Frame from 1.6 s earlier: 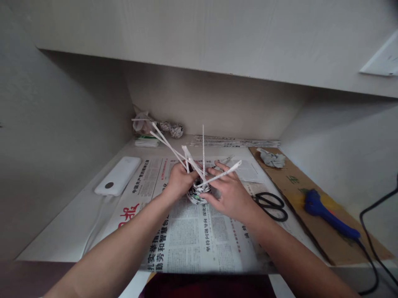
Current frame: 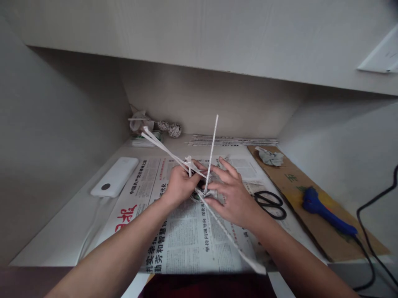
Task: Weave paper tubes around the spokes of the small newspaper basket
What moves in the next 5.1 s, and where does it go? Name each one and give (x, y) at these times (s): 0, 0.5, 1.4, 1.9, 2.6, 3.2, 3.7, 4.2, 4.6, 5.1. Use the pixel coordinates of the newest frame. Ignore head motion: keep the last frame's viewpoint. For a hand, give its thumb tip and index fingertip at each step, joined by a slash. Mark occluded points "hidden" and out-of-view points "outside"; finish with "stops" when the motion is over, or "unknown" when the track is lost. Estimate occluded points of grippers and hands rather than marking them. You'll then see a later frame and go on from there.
small woven newspaper basket with paper tube spokes: (199, 190) (200, 188) (199, 187) (202, 190) (212, 190) stops
left hand: (204, 172)/(204, 172) (205, 173)/(204, 173) (196, 168)/(197, 166) (202, 166)/(199, 170) (208, 176)/(209, 171) (207, 179)/(205, 179) (207, 173)/(208, 175) (211, 174)/(209, 175) (205, 173)/(205, 175) (208, 173)/(206, 176)
right hand: (206, 199)/(206, 193) (193, 201)/(197, 193) (205, 171)/(204, 173) (206, 170)/(208, 173) (213, 168)/(212, 171) (211, 169)/(210, 171) (213, 169)/(212, 174) (212, 167)/(211, 171) (212, 168)/(212, 173) (215, 166)/(218, 175)

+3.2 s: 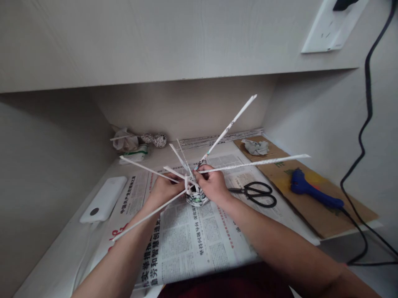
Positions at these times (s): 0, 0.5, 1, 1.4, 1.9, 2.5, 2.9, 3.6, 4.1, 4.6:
left hand: (191, 183)/(190, 183) (191, 177)/(193, 179) (194, 178)/(193, 179) (190, 177)/(191, 179) (191, 177)/(191, 180) (194, 175)/(194, 175) (190, 174)/(188, 176) (194, 178)/(193, 177) stops
right hand: (194, 172)/(195, 174) (195, 172)/(197, 177) (195, 170)/(196, 174) (194, 171)/(196, 176) (197, 168)/(203, 176) (201, 172)/(202, 176) (199, 182)/(193, 180) (202, 186)/(194, 188) (202, 168)/(203, 168) (202, 171)/(199, 170)

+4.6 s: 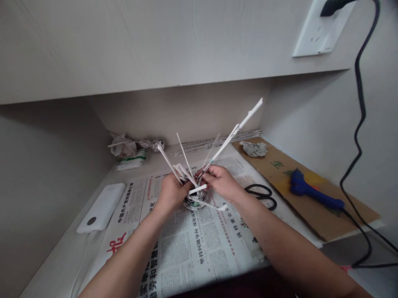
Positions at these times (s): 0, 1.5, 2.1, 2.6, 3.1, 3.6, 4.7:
small woven newspaper basket with paper tube spokes: (196, 197) (202, 198) (204, 202) (201, 199) stops
left hand: (192, 181)/(194, 181) (198, 185)/(207, 186) (200, 183)/(200, 178) (198, 181)/(199, 181) stops
right hand: (201, 175)/(198, 174) (203, 172)/(205, 173) (201, 178)/(198, 176) (202, 174)/(210, 184) (204, 181)/(208, 182) (206, 184)/(203, 182) (205, 186)/(204, 188)

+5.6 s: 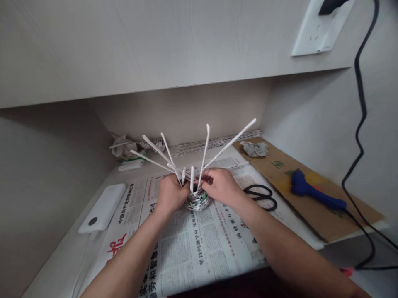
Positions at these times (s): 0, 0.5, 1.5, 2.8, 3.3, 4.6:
left hand: (189, 182)/(190, 185) (189, 183)/(195, 179) (189, 183)/(197, 179) (197, 184)/(199, 182) (197, 183)/(196, 180) (196, 185)/(196, 184)
right hand: (200, 181)/(197, 180) (201, 176)/(201, 176) (198, 174)/(201, 175) (207, 185)/(198, 180) (201, 178)/(200, 179) (202, 185)/(206, 187)

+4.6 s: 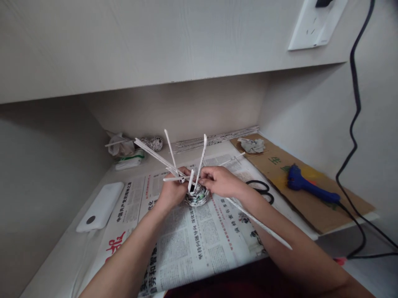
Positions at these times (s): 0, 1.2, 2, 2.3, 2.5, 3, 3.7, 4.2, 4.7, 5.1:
left hand: (195, 181)/(194, 180) (189, 180)/(191, 174) (191, 179)/(192, 177) (189, 178)/(191, 176) (189, 179)/(191, 176) (190, 178)/(191, 174) (192, 177)/(195, 175) (193, 191)/(199, 179) (188, 186)/(195, 179) (194, 181)/(191, 182)
right hand: (201, 181)/(204, 184) (199, 179)/(194, 180) (198, 174)/(199, 174) (196, 177)/(195, 172) (197, 174)/(198, 174) (198, 178)/(195, 178) (198, 179)/(195, 179) (195, 175)/(193, 175) (196, 176)/(195, 175) (194, 178)/(193, 176)

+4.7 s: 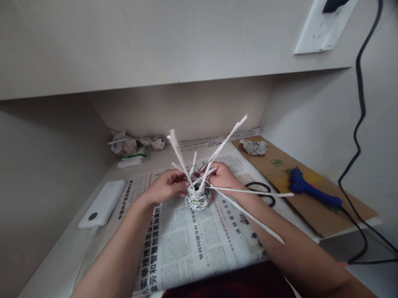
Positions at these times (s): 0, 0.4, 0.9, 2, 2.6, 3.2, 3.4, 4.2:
left hand: (191, 185)/(197, 179) (196, 181)/(194, 181) (198, 184)/(199, 183) (201, 187)/(207, 189) (202, 185)/(208, 188) (205, 186)/(201, 180) (205, 185)/(203, 178) (204, 182)/(202, 184)
right hand: (198, 176)/(197, 175) (196, 178)/(195, 176) (200, 175)/(202, 178) (199, 174)/(204, 182) (199, 174)/(203, 180) (201, 172)/(205, 179) (200, 172)/(204, 177) (213, 196)/(204, 188)

